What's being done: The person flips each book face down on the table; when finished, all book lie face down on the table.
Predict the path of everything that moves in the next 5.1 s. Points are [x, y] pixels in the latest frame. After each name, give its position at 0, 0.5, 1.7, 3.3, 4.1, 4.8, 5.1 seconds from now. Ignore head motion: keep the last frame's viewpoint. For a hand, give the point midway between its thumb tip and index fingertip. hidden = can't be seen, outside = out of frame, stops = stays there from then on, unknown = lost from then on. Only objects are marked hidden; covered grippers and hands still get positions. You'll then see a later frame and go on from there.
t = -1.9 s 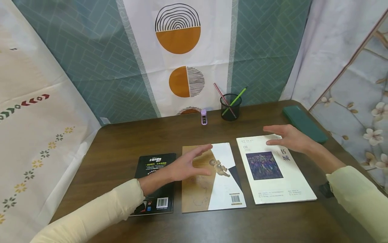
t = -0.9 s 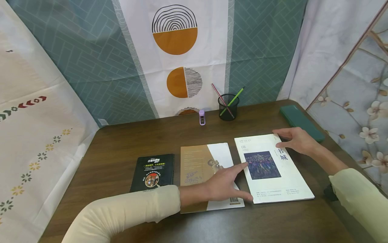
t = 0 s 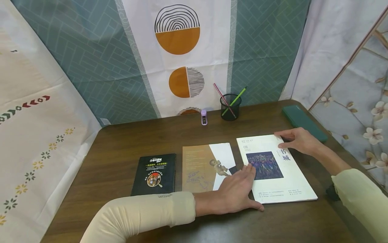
white magazine with pale green back cover: [275, 168] [275, 168] [280, 156] [275, 142] [264, 127] [260, 141] [258, 144]
left hand: [258, 188] [258, 189] [256, 172] [238, 152] [227, 139] [222, 158] [224, 168]
right hand: [275, 140] [275, 140] [277, 145] [297, 136] [302, 126] [294, 116] [287, 112]

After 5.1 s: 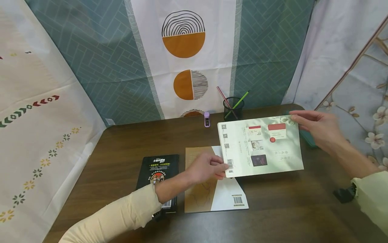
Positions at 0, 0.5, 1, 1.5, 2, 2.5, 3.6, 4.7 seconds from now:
white magazine with pale green back cover: [261, 146] [260, 151] [261, 156] [259, 159] [258, 161] [258, 162] [260, 165] [260, 165]
left hand: [227, 169] [236, 181] [244, 190] [248, 194] [251, 194] [253, 196] [243, 176] [222, 154]
right hand: [289, 115] [275, 112] [268, 114] [260, 117] [258, 121] [259, 123] [264, 124] [281, 152]

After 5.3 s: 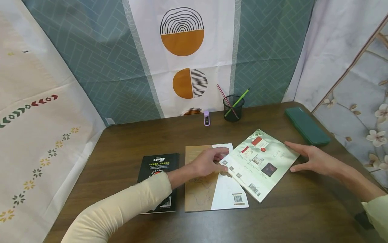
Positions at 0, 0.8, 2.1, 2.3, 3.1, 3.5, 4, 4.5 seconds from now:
white magazine with pale green back cover: [259, 164] [261, 165] [272, 169] [272, 169] [274, 169] stops
left hand: [227, 160] [231, 166] [245, 185] [247, 185] [254, 192] [255, 193] stops
right hand: [285, 156] [284, 155] [286, 148] [286, 148] [280, 144] stops

